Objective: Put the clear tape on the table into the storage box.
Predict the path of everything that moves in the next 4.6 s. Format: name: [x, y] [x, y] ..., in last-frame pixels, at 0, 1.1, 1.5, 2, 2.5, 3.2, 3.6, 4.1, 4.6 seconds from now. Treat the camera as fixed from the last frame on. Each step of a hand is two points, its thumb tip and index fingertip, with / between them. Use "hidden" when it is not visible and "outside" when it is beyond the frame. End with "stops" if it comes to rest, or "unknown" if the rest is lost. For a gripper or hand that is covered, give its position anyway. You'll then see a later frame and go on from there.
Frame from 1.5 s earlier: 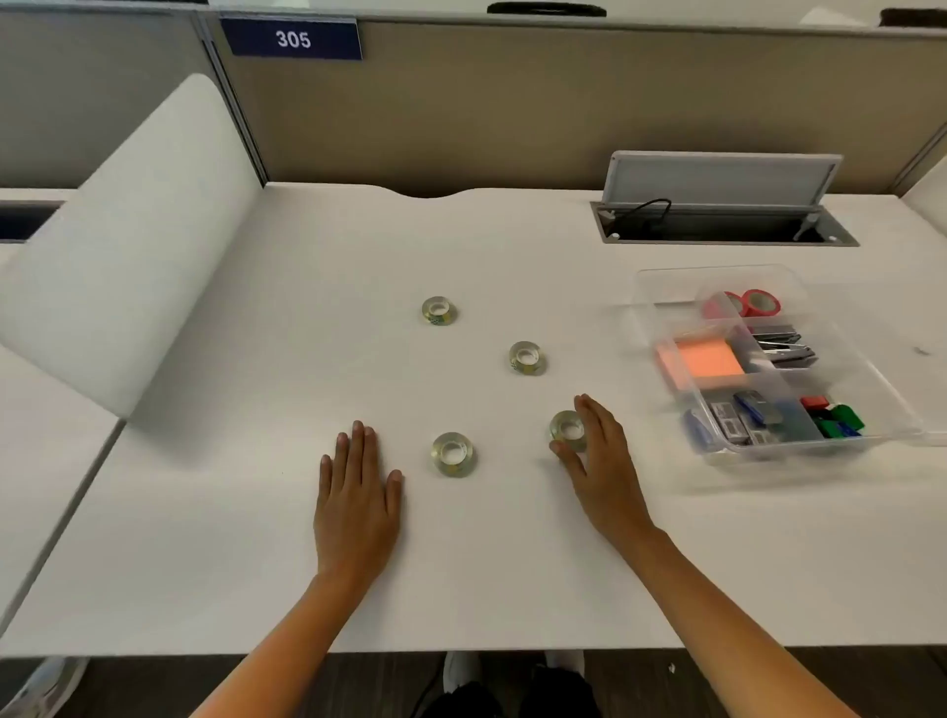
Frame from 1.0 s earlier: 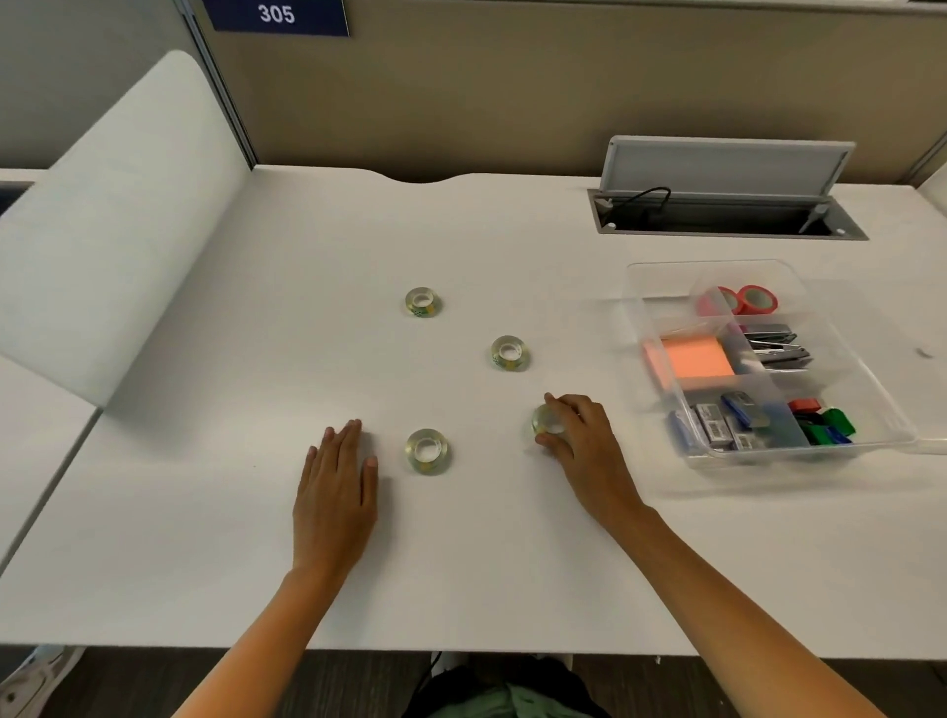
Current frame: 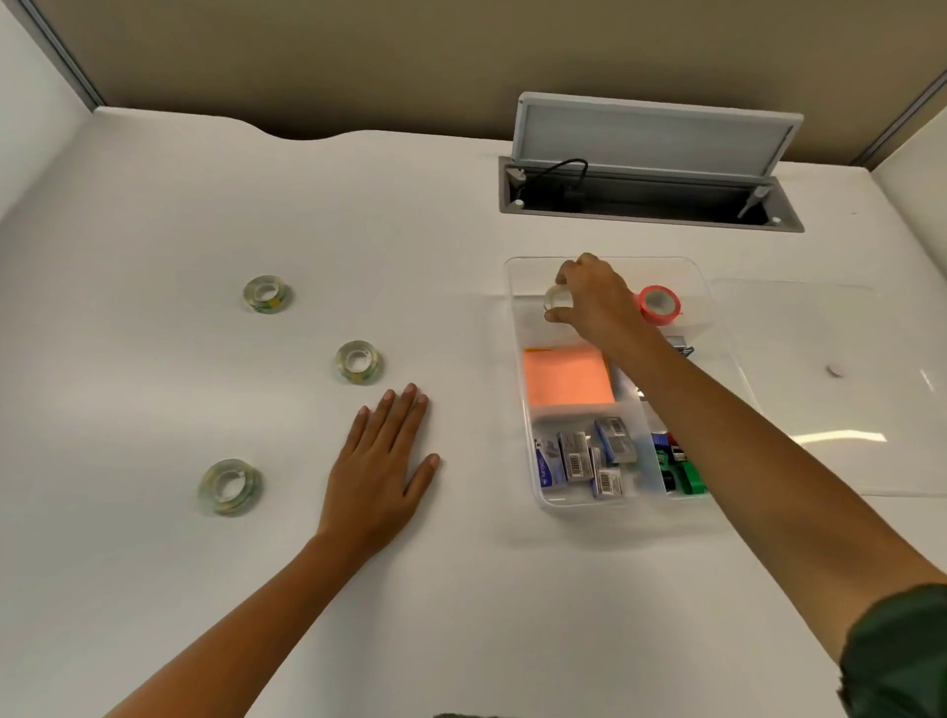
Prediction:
clear tape roll: [358, 361] [358, 361] [358, 360] [371, 340] [557, 273] [534, 308] [535, 304] stops
left hand: [432, 454]/[416, 395] [421, 452]/[413, 403] [369, 448]/[360, 401] [374, 440]/[362, 389] [397, 410]/[386, 361] [398, 408]/[388, 359] [400, 408]/[388, 359] [343, 417]/[352, 389] [252, 506]/[238, 453]
right hand: [552, 312]/[567, 281] [512, 299]/[512, 284] [346, 376]/[361, 321] [353, 357]/[369, 313] [537, 290]/[556, 248] [524, 326]/[530, 294] [527, 314]/[534, 286] [461, 324]/[476, 303] [344, 444]/[383, 391]

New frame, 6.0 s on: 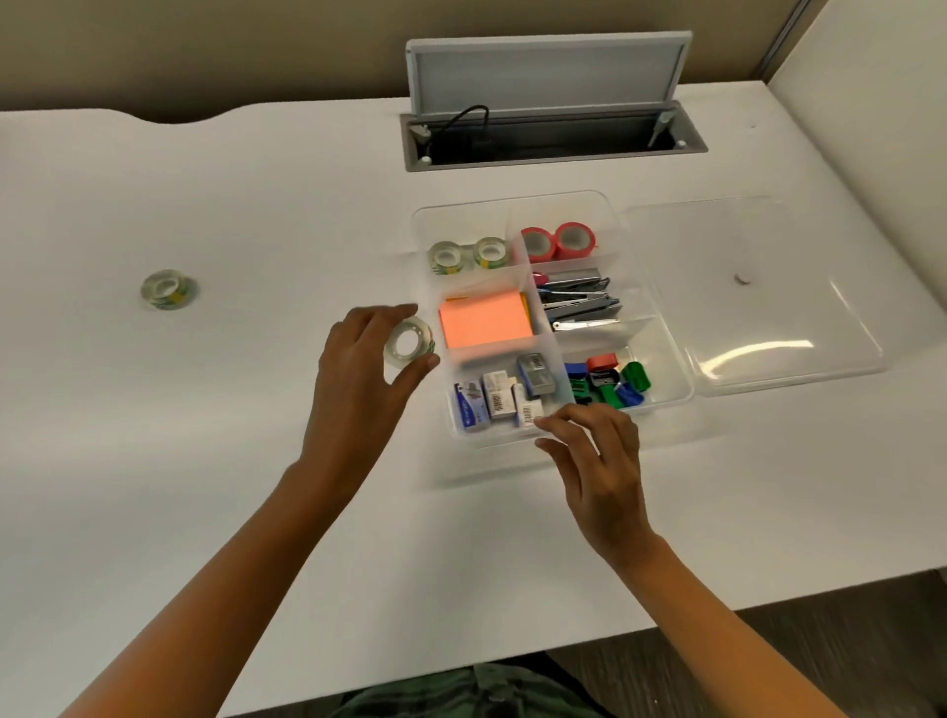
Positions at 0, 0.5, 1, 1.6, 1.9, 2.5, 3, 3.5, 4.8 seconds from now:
clear tape roll: [408, 342] [461, 257] [495, 248] [502, 259] [497, 265] stops
clear tape roll: [166, 289] [166, 289] [166, 289] [166, 289] [166, 289] [166, 289] [166, 289] [160, 289] [454, 235]
left hand: [437, 351]/[415, 308] [478, 272]/[465, 235] [500, 262]/[501, 235] [500, 257]/[505, 243] [493, 235]/[499, 221] [357, 347]/[363, 316] [148, 407]/[119, 370] [145, 404]/[112, 362] [362, 359]/[330, 323]
right hand: [544, 433]/[552, 410] [578, 419]/[580, 403] [576, 422]/[578, 404] [575, 423]/[578, 405] [578, 422]/[581, 403] [571, 401]/[569, 386] [283, 355]/[285, 333] [164, 323]/[132, 270] [453, 258]/[449, 204]

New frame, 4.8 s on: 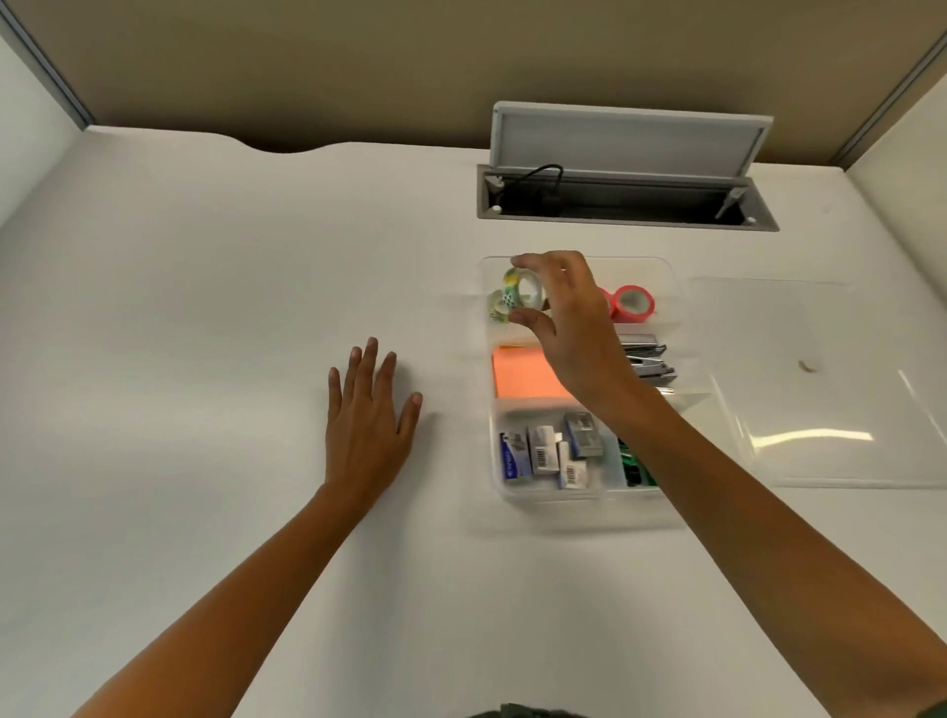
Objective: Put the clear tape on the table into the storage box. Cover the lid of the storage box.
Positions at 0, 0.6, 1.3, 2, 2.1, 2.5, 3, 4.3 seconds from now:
clear tape roll: [522, 290] [531, 286] [510, 317] stops
clear plastic box lid: [808, 373] [808, 373] [808, 373] [808, 373] [808, 373] [808, 373] [808, 373] [926, 345]
left hand: [414, 394]/[388, 354] [430, 381]/[409, 339] [429, 381]/[408, 339] [430, 380]/[409, 339] [430, 381]/[409, 341] [430, 383]/[429, 363] [677, 438]/[679, 418] [879, 419]/[852, 390]
right hand: [519, 312]/[524, 262] [539, 313]/[516, 273] [515, 316]/[493, 309] [525, 279]/[526, 264] [544, 277]/[549, 257] [669, 364]/[685, 339] [877, 422]/[885, 405] outside

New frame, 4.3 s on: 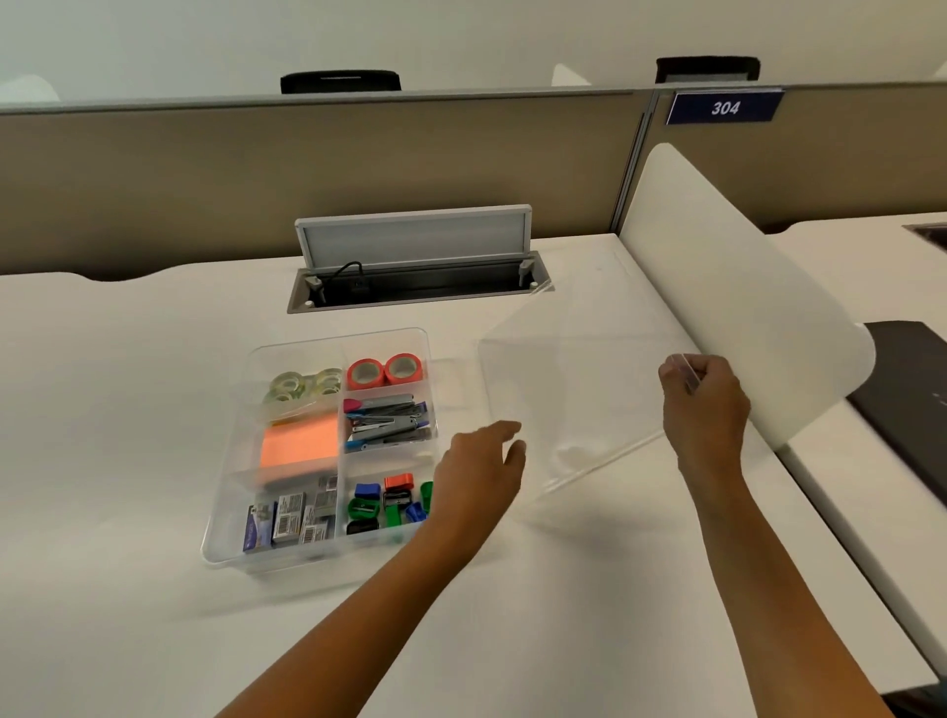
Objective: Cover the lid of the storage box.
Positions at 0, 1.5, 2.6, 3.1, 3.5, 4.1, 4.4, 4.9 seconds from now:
clear plastic box lid: [592, 370] [352, 389] [338, 413] [336, 419] [334, 425] [336, 426] [337, 426] [354, 436]
left hand: [523, 438]/[520, 417] [242, 424]/[249, 428] [230, 433]/[219, 442] [222, 516]/[221, 533] [212, 537]/[215, 545] [199, 502]/[199, 508] [220, 368]/[219, 377] [266, 343]/[268, 354]
right hand: [680, 361]/[680, 363] [458, 414]/[465, 404] [432, 454]/[452, 455] [443, 508]/[447, 504] [435, 510]/[443, 510] [441, 488]/[461, 489] [423, 366]/[439, 363] [408, 328]/[419, 337]

